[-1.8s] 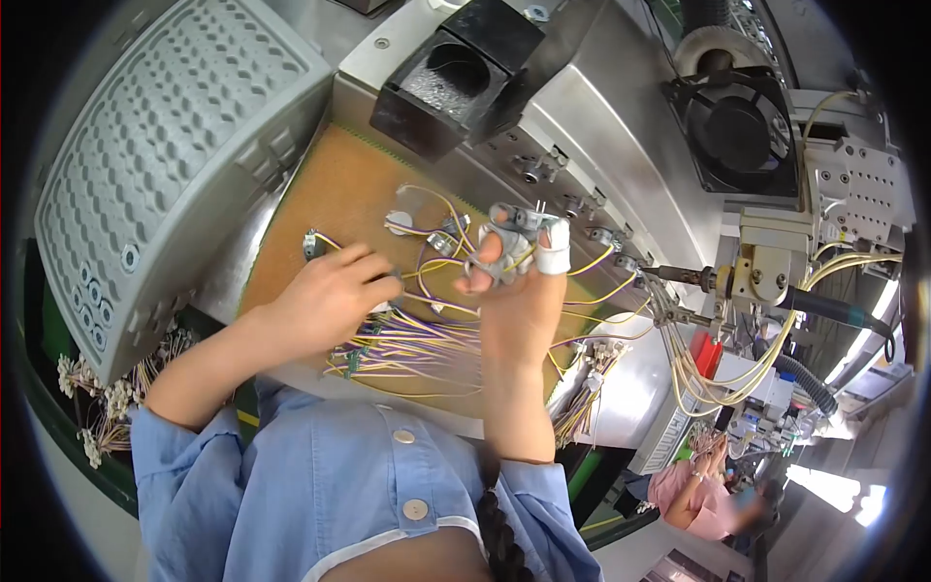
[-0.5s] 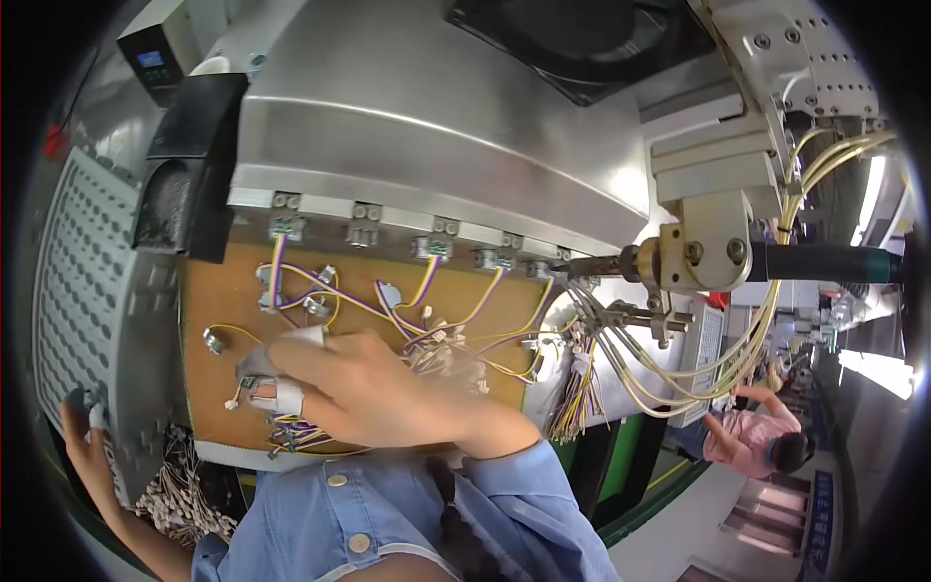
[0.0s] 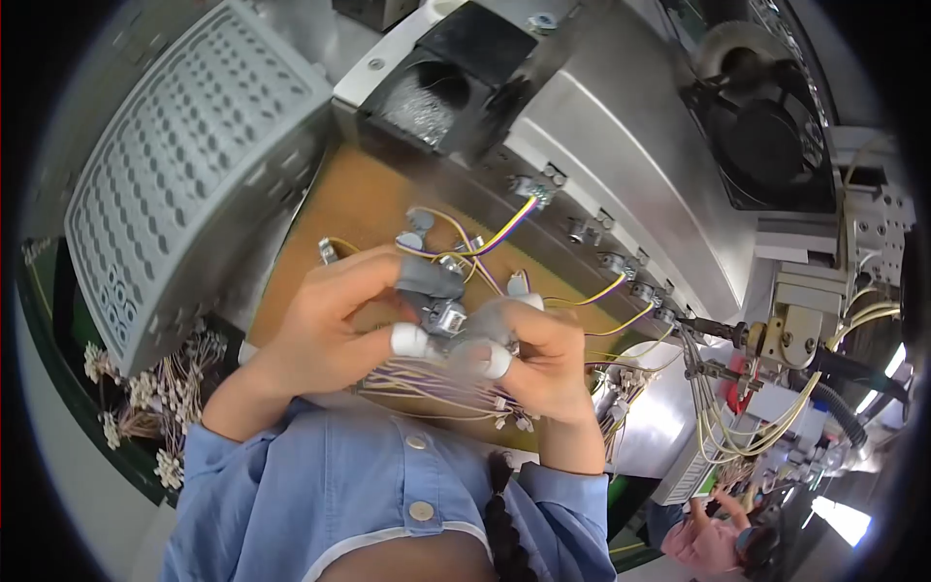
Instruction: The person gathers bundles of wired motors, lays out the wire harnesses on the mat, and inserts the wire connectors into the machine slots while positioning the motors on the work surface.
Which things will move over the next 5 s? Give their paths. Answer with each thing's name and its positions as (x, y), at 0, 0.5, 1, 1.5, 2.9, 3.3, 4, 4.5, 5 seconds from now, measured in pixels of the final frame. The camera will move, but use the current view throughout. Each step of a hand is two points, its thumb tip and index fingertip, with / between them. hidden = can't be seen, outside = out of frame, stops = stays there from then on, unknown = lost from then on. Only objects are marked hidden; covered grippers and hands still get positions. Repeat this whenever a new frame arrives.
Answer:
purple and yellow wire harness with circuit board: (473, 349) (464, 358) (476, 379) (493, 344) (550, 274) stops
purple and yellow wire harness with circuit board: hidden hidden hidden hidden (479, 353) (468, 355) (500, 384) (500, 362) (582, 305)
small round metal motor: (447, 316) (443, 331) (471, 365) (497, 304) (577, 228) stops
small round metal motor: hidden hidden hidden hidden hidden (392, 325) (485, 370) (503, 334) (598, 274)
left hand: (415, 333)/(435, 283) (391, 345)/(422, 323) (412, 356)/(447, 336) (412, 317)/(424, 290) (102, 289)/(96, 262) (362, 340)/(377, 301) (438, 368)/(469, 353) (450, 335)/(485, 312) (409, 329)/(426, 314)
right hand: (461, 352)/(472, 343) (457, 360)/(469, 360) (478, 380)/(484, 374) (504, 318)/(475, 310) (483, 352)/(476, 340) (459, 357)/(462, 347) (498, 392)/(500, 388) (519, 361)/(490, 335) (625, 284)/(579, 269)

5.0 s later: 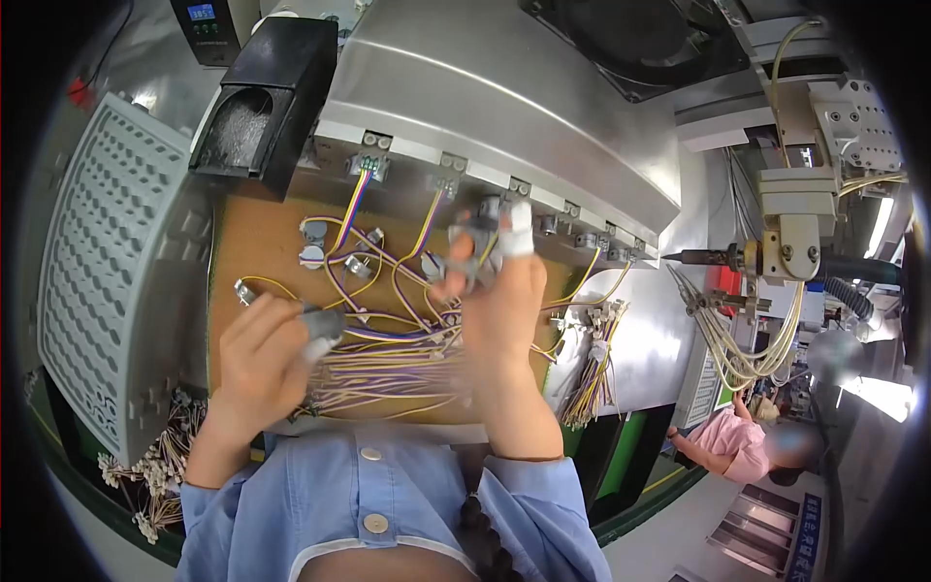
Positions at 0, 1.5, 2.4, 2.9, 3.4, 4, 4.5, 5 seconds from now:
purple and yellow wire harness with circuit board: (386, 335) (412, 319) (419, 380) (521, 300) hidden hidden (536, 269) (536, 269)
purple and yellow wire harness with circuit board: hidden hidden hidden (370, 337) (371, 367) (410, 363) (403, 411) (427, 410)
small round metal motor: (487, 221) (501, 202) stops
small round metal motor: hidden (246, 346) (413, 349) (536, 270) hidden hidden (554, 222) (554, 222)
small round metal motor: hidden hidden hidden hidden hidden (91, 405) (377, 386) (409, 402)
left hand: (313, 340)/(318, 322) (239, 362)/(215, 309) (374, 351)/(389, 322) (291, 331)/(303, 317) (349, 383)/(350, 362) (97, 401)/(81, 383) (348, 399)/(362, 360) (356, 402)/(373, 391)
right hand: (512, 222)/(463, 223) (393, 337)/(395, 322) (425, 369)/(406, 344) (574, 269)/(530, 249) (495, 356)/(508, 311) (415, 358)/(404, 340) (398, 418)/(408, 396) (417, 408)/(424, 399)

